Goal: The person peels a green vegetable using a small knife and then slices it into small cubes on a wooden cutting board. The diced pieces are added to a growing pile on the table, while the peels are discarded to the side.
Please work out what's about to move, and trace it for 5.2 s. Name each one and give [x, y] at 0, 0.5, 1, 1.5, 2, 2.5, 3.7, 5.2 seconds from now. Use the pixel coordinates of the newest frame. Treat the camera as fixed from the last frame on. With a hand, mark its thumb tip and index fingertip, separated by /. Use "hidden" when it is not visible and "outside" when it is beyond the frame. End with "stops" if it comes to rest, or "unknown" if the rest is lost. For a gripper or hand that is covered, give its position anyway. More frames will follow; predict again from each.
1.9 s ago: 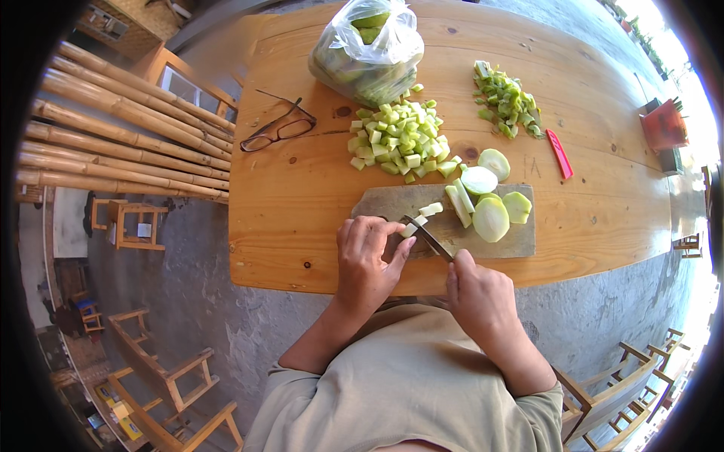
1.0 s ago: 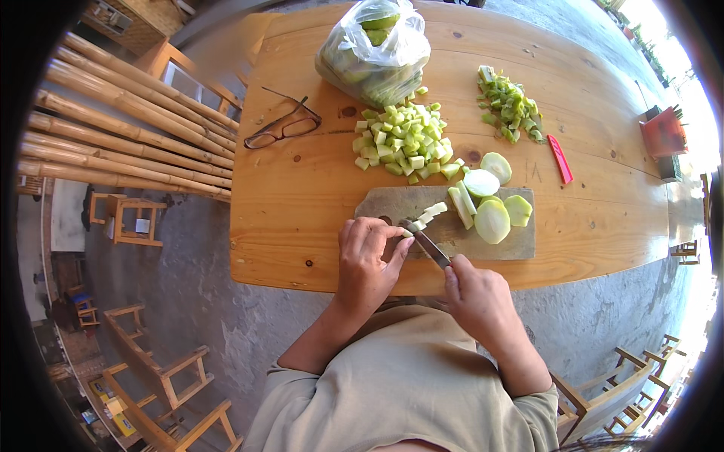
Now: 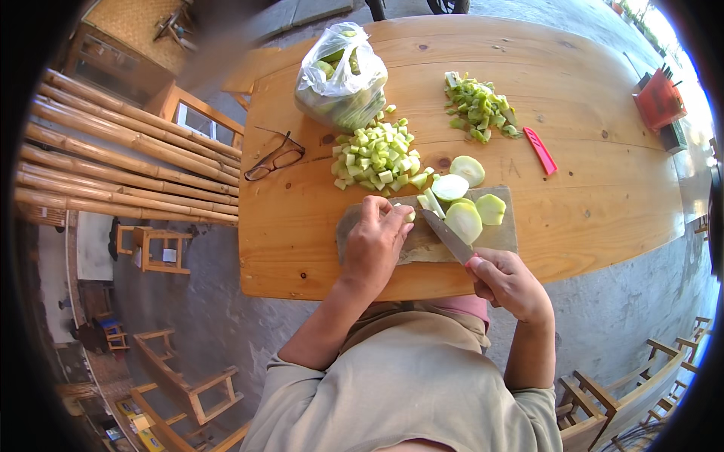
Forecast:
small knife with pink handle: [456, 245] [466, 250] [461, 233] [443, 239] [478, 230] [512, 248] [520, 268] [521, 273]
handful of pale green vegetable cubes: [400, 212] [399, 193] hidden hidden hidden hidden hidden hidden
green vegetable chunk: [419, 181] [419, 181] [419, 181] [419, 181] [419, 181] [419, 181] hidden [420, 166]
left hand: [410, 227]/[409, 211] [403, 200]/[403, 186] [398, 152]/[393, 135] [407, 187]/[404, 174] [424, 129]/[423, 116] [427, 103]/[423, 96] [413, 185]/[425, 177] [421, 181]/[421, 163]
right hand: [471, 255]/[479, 280] [481, 263]/[488, 287] [474, 255]/[482, 262] [462, 257]/[469, 255] [493, 250]/[501, 252] [512, 253]/[516, 254] [519, 271]/[522, 270] [519, 275]/[523, 277]

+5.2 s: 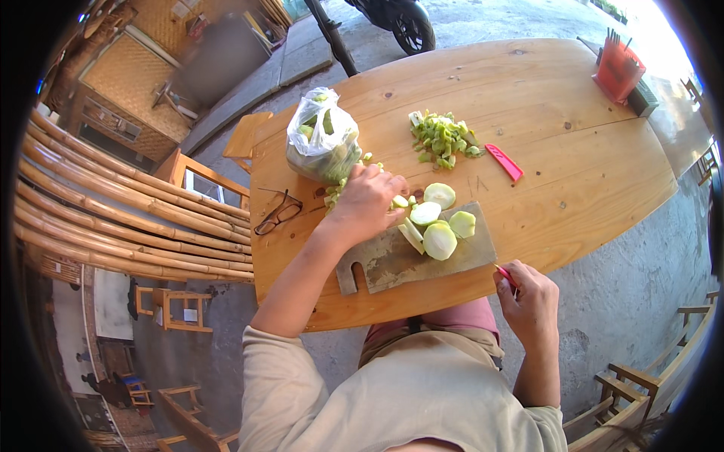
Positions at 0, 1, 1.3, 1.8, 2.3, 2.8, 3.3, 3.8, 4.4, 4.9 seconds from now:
small knife with pink handle: [503, 275] [436, 277] [430, 276] [414, 277] [414, 281] [417, 283] [415, 272] [414, 285] stops
green vegetable chunk: [399, 201] [394, 271] [382, 268] stops
left hand: [402, 213]/[400, 198] [393, 276]/[383, 263] [377, 272]/[366, 263] [388, 275]/[376, 272] [388, 278]/[377, 276] [388, 279]/[378, 275] stops
right hand: [501, 276]/[506, 278] [453, 293]/[457, 293] [446, 290]/[449, 287] [437, 292]/[424, 275] [434, 297]/[424, 279] [436, 299]/[423, 278] [438, 289]/[430, 276] [439, 301]/[422, 283] stops

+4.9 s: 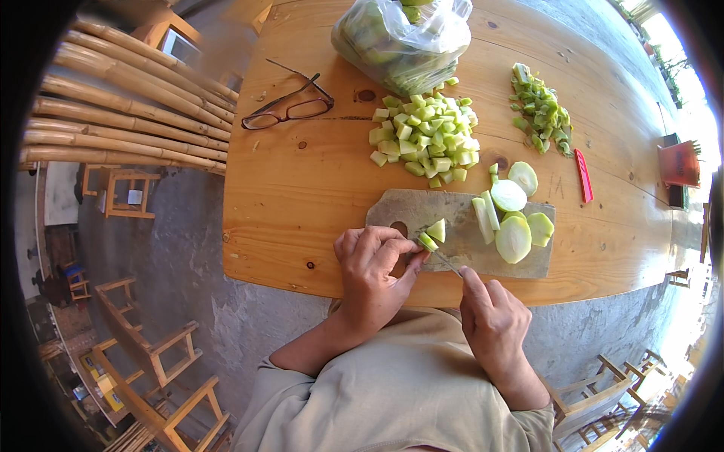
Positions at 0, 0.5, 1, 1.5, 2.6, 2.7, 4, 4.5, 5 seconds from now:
small knife with pink handle: [450, 263] [455, 266] [465, 266] [455, 269] [476, 276] [477, 276] [515, 273] [517, 274] [502, 277]
green vegetable chunk: [428, 242] [434, 240] [447, 234] [438, 229] stops
triangular green vegetable wedge: [437, 229] [437, 229] [455, 217] stops
small green vegetable bits: hidden [425, 245] [430, 247] [424, 248] [437, 248] [439, 248] [410, 202] hidden hidden
left hand: [420, 256]/[413, 250] [422, 254]/[415, 248] [419, 254]/[417, 244] [420, 254]/[416, 249] [430, 255]/[428, 237] [430, 256]/[429, 238] [416, 207]/[416, 199] [436, 138]/[433, 124] [431, 239]/[436, 222]
right hand: [473, 295]/[468, 269] [478, 297]/[475, 269] [484, 296]/[482, 268] [477, 297]/[472, 272] [495, 296]/[492, 274] [496, 296]/[491, 274] [527, 299]/[533, 277] [527, 302]/[536, 278] [517, 302]/[523, 280]

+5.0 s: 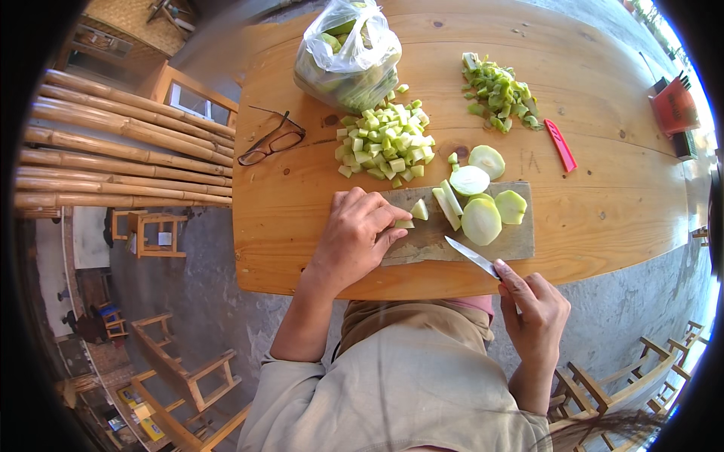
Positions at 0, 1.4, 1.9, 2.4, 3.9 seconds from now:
small knife with pink handle: [482, 262] [457, 265] [454, 265] [453, 265] [508, 268]
green vegetable chunk: [404, 223] [424, 243] [426, 242] [428, 241] hidden
left hand: [405, 235]/[406, 219] [424, 253]/[412, 240] [428, 258]/[411, 243] [427, 257]/[414, 244] [395, 162]/[397, 139]
right hand: [506, 287]/[501, 262] [475, 291]/[472, 259] [473, 291]/[467, 259] [473, 291]/[461, 261] [517, 292]/[513, 273]

